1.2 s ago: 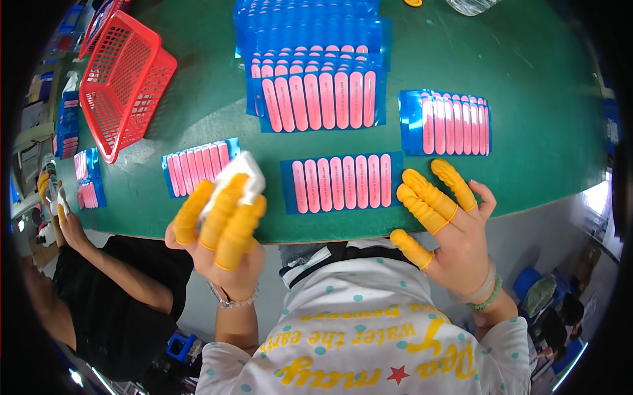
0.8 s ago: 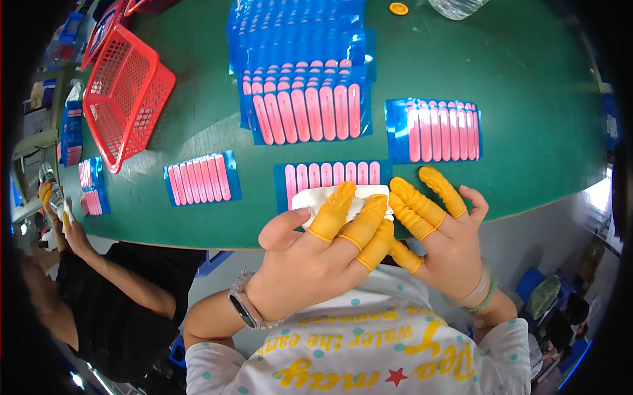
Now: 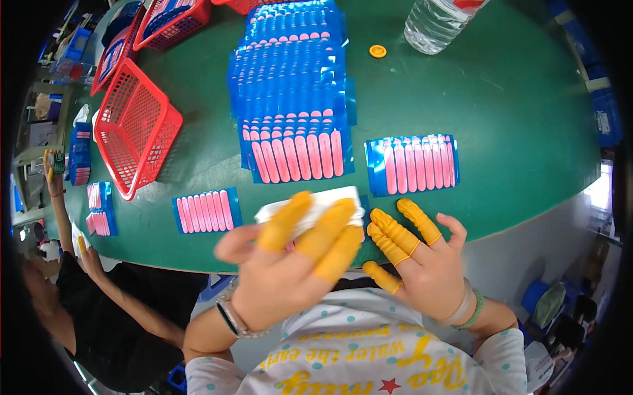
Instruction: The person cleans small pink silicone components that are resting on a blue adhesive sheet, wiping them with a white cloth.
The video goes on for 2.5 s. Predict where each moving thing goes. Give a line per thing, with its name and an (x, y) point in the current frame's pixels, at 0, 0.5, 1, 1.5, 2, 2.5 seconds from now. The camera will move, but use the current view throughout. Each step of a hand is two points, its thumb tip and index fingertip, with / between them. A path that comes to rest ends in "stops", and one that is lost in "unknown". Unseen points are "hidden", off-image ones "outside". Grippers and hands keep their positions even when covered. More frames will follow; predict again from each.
white cloth: (312, 209) (218, 217) (220, 217) (217, 223) (221, 221) (224, 223)
blue sheet with pink silicone strips: (316, 227) (316, 227) (316, 227) (350, 229) (414, 165) (414, 165)
left hand: (324, 247)/(336, 233) (220, 239)/(226, 231) (229, 239)/(233, 229) (222, 241)/(229, 232) (225, 243)/(233, 234) (233, 241)/(238, 234)
right hand: (373, 264)/(380, 236) (382, 257)/(382, 229) (375, 273)/(368, 243) (398, 272)/(383, 259) (456, 207)/(455, 181) (318, 272)/(332, 209)

